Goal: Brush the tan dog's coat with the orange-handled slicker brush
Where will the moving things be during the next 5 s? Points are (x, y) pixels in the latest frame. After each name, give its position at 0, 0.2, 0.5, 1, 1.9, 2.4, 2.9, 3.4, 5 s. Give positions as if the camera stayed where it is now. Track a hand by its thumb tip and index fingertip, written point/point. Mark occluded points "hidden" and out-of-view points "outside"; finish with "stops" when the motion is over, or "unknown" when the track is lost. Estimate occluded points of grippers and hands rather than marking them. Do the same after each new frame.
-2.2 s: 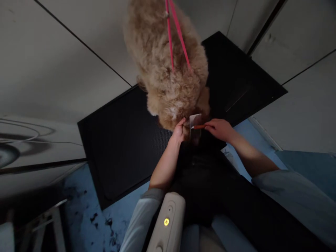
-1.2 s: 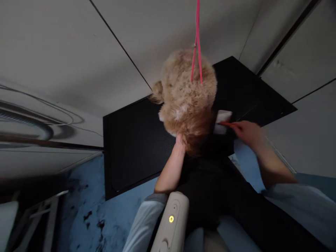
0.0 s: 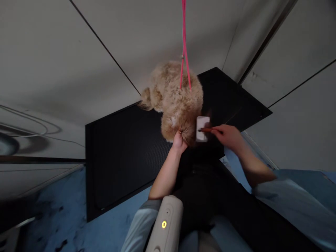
orange-handled slicker brush: (206, 130) (214, 125) (219, 124) (220, 132) (204, 133) (213, 127) (224, 120) (199, 133) (196, 135)
left hand: (182, 127)/(189, 124) (182, 125)/(189, 121) (175, 127)/(185, 122) (182, 124)/(191, 121) (190, 125)/(194, 122) (189, 125)/(192, 124) (186, 126)/(189, 125) (184, 127)/(188, 127) unknown
right hand: (214, 131)/(212, 131) (220, 129)/(217, 128) (221, 127)/(219, 127) (221, 135)/(219, 136) (218, 130)/(215, 131) (221, 127)/(220, 128) (223, 123)/(222, 125) (213, 127)/(211, 128) (207, 132)/(205, 135)

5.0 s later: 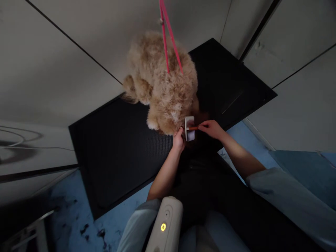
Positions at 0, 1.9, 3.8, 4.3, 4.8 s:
orange-handled slicker brush: (193, 128) (184, 100) (228, 98) (216, 115) (199, 111)
fluffy tan dog: hidden (165, 82) (168, 91) (169, 92) (165, 95)
right hand: (204, 125)/(202, 127) (185, 115)/(191, 120) (227, 104)/(228, 104) (213, 116)/(214, 116) (196, 119)/(197, 118)

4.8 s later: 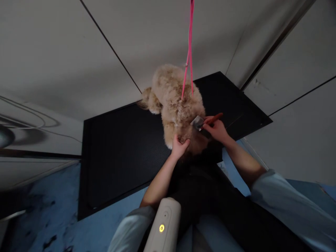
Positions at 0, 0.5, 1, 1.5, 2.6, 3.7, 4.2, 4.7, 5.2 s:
orange-handled slicker brush: (204, 122) (198, 131) (213, 121) (215, 120) (207, 118) (201, 129) (205, 125) (221, 121) (216, 122)
right hand: (200, 128)/(202, 128) (206, 125)/(207, 126) (205, 125)/(207, 126) (209, 127)/(209, 127) (205, 123)/(205, 121) (205, 127)/(206, 125) (210, 123)/(211, 121) (213, 126)/(215, 125) (214, 125)/(216, 124)

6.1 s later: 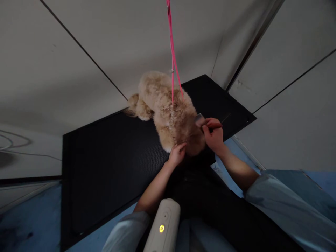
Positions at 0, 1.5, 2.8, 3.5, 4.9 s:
orange-handled slicker brush: (205, 122) (205, 123) (203, 125) (195, 133) (202, 123)

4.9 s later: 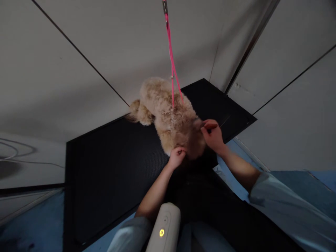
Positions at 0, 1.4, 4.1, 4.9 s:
orange-handled slicker brush: (203, 125) (193, 127) (192, 143) (223, 129)
fluffy tan dog: (171, 115) (166, 115) (182, 103) (182, 103)
clump of tan fur: hidden hidden (186, 145) (93, 189)
left hand: (184, 152)/(186, 152) (176, 155)/(177, 156) (180, 143)/(182, 146) (91, 189)/(75, 197)
right hand: (200, 129)/(202, 128) (194, 129)/(195, 128) (188, 138)/(187, 143) (217, 121)/(218, 120)

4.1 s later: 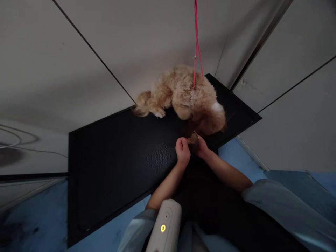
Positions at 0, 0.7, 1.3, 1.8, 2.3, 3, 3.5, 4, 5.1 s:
orange-handled slicker brush: (195, 139) (227, 126) (187, 150) (200, 126) (186, 133) (181, 134) (204, 111) (182, 128) (177, 157)
fluffy tan dog: (186, 97) (186, 97) (174, 107) (182, 106) (179, 108) (176, 111) (176, 107) (178, 107) (179, 105)
clump of tan fur: (191, 141) (97, 179) (74, 216) stops
left hand: (184, 138)/(186, 141) (95, 178)/(78, 185) (200, 136)/(197, 134) (183, 119)/(183, 118) unknown
right hand: (192, 134)/(190, 139) (222, 118)/(223, 118) (183, 154)/(186, 157) (202, 128)/(204, 127) (197, 124)/(199, 122) (192, 121)/(194, 121) (201, 116)/(200, 117) (193, 118)/(194, 120) (182, 161)/(180, 162)

